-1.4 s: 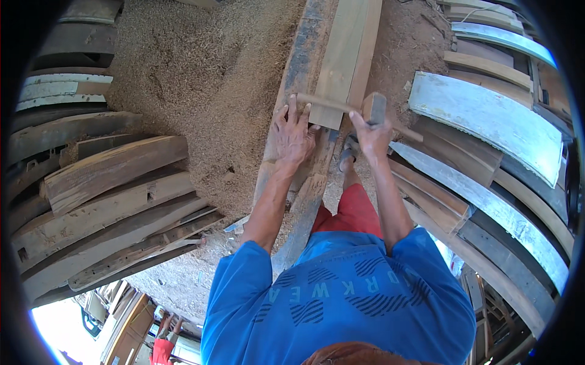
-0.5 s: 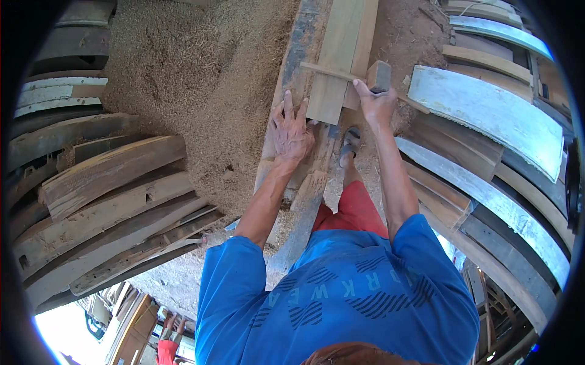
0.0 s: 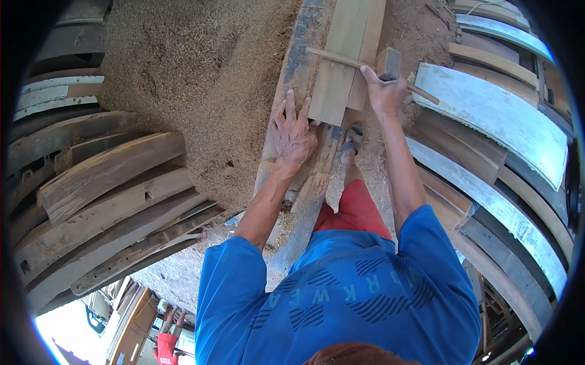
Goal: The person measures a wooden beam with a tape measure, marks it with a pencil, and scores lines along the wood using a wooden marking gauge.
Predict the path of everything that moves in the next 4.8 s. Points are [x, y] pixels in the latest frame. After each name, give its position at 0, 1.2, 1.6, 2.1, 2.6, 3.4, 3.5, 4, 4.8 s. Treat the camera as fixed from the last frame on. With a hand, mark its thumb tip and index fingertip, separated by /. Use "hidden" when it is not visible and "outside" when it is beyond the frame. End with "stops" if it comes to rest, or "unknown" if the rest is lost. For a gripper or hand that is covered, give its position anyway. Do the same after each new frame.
wooden marking gauge: [388, 66] [390, 43] [388, 32] [397, 41] [393, 50] [397, 24] [395, 22] [396, 8] outside
left hand: [311, 124]/[307, 101] [326, 87]/[315, 85] [357, 101]/[330, 63] [364, 113]/[346, 67] [367, 109]/[346, 66] [356, 51]/[329, 38] [356, 51]/[329, 37] [352, 39]/[331, 29] [355, 33]/[337, 21]
right hand: [363, 73]/[377, 76] [364, 45]/[382, 45] [363, 34]/[383, 29] [374, 41]/[393, 32] [372, 52]/[390, 43] [377, 24]/[395, 17] [376, 20]/[395, 13] [374, 10]/[392, 3] outside

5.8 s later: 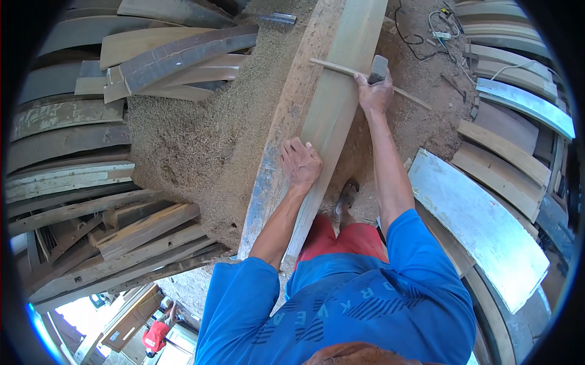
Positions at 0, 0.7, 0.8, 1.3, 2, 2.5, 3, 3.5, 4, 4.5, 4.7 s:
wooden marking gauge: [378, 70] [387, 57] [388, 56] [393, 57] [390, 44] [397, 32] [399, 23] [392, 29] [399, 6] outside outside
left hand: [310, 146]/[299, 142] [312, 149]/[302, 142] [315, 141]/[304, 135] [323, 121]/[315, 118] [324, 110]/[316, 107] [334, 90]/[325, 89] [340, 69]/[332, 69] [343, 48]/[336, 47] [346, 37]/[340, 35] [352, 25]/[344, 24] [348, 28]/[340, 26]
right hand: [355, 77]/[380, 68] [364, 62]/[383, 57] [365, 60]/[382, 59] [369, 63]/[382, 65] [367, 49]/[383, 50] [375, 33]/[389, 35] [377, 26]/[393, 27] [375, 27]/[391, 24] [383, 9]/[393, 10] outside outside

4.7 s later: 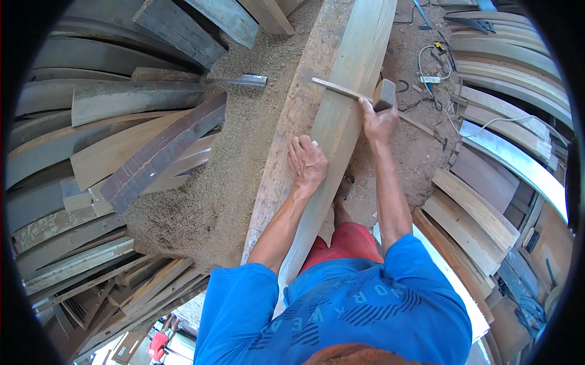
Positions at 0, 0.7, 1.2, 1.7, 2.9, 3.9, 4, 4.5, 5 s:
wooden marking gauge: [384, 95] [393, 71] [410, 36] [412, 21] [409, 16] outside outside outside outside
left hand: [316, 145]/[307, 143] [316, 147]/[308, 143] [330, 116]/[323, 112] [346, 75]/[339, 73] [355, 41]/[348, 36] [352, 45]/[346, 38] [350, 45]/[343, 39] [354, 45]/[347, 38] outside
right hand: [364, 96]/[384, 86] [370, 71]/[390, 65] [389, 35]/[400, 41] [390, 23]/[402, 27] [390, 11]/[401, 17] outside outside outside outside

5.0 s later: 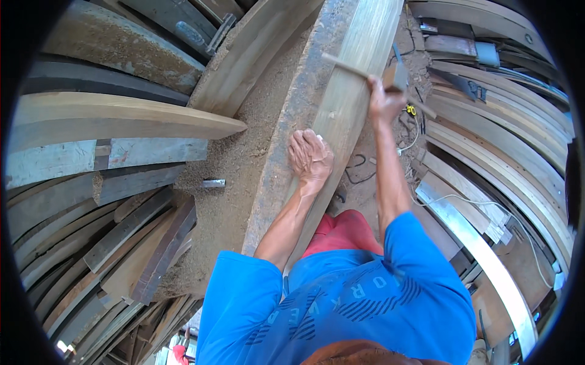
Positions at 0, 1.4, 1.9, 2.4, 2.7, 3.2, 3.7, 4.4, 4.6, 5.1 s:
wooden marking gauge: [395, 78] [392, 92] [403, 54] [412, 30] [403, 37] [408, 19] [411, 3] outside outside outside
left hand: [318, 140]/[310, 138] [348, 160]/[337, 123] [347, 121]/[324, 97] [353, 85]/[335, 72] [347, 88]/[331, 75] [346, 91]/[330, 76] [346, 92]/[329, 77] [348, 93]/[331, 76] [347, 94]/[331, 76] [348, 88]/[332, 72]
right hand: [368, 81]/[378, 82] [374, 85]/[385, 87] [383, 54]/[398, 55] [392, 27]/[403, 36] [389, 30]/[398, 37] [392, 13]/[402, 21] outside/[406, 5] outside outside outside

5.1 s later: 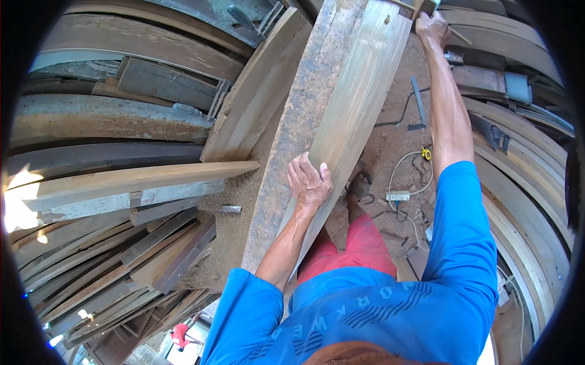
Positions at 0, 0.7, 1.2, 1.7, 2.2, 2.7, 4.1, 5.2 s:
wooden marking gauge: [425, 8] [422, 22] [396, 166] [345, 190] [330, 181] [286, 206] [289, 303] outside
long pale wooden beam: [335, 153] [335, 153] [335, 153] [335, 153] [305, 206] [292, 224] [287, 351] outside
left hand: [322, 167]/[306, 153] [322, 170]/[304, 155] [323, 166]/[304, 151] [317, 224]/[302, 206] [265, 289]/[273, 280] [268, 286]/[271, 278] [288, 362]/[282, 353] outside
right hand: [413, 8]/[424, 9] [423, 21]/[425, 26] [405, 155]/[387, 149] [352, 180]/[341, 177] [332, 175]/[324, 165] [278, 196]/[286, 201] [279, 305]/[287, 300] outside

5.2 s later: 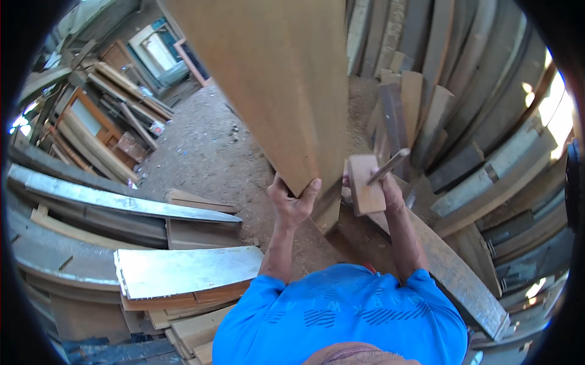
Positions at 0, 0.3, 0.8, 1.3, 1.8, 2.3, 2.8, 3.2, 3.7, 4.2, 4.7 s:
wooden marking gauge: [367, 183] [434, 191] [455, 266] [475, 353] [469, 336] [437, 297] [436, 287] [434, 284] [441, 285] [447, 282] [452, 267]
long pale wooden beam: [297, 137] [387, 131] [480, 222] [503, 310] [487, 323] [459, 291] [457, 274] [458, 265] [454, 253] stops
left hand: [317, 184]/[307, 173] [370, 192]/[361, 171] [406, 211]/[414, 216] [431, 260]/[420, 265] [423, 268]/[409, 263] [399, 240]/[381, 234] [403, 233]/[388, 227] [390, 245]/[410, 228] [395, 252]/[422, 250] [392, 253]/[420, 252] [388, 254]/[410, 244]
right hand: [374, 175]/[355, 173] [458, 178]/[431, 151] [487, 258]/[485, 238] [483, 361]/[489, 347] [476, 341]/[476, 334] [443, 300]/[441, 295] [443, 290]/[440, 285] [439, 289]/[433, 286] [447, 292]/[445, 286] [454, 287]/[452, 281] [461, 270]/[459, 263]

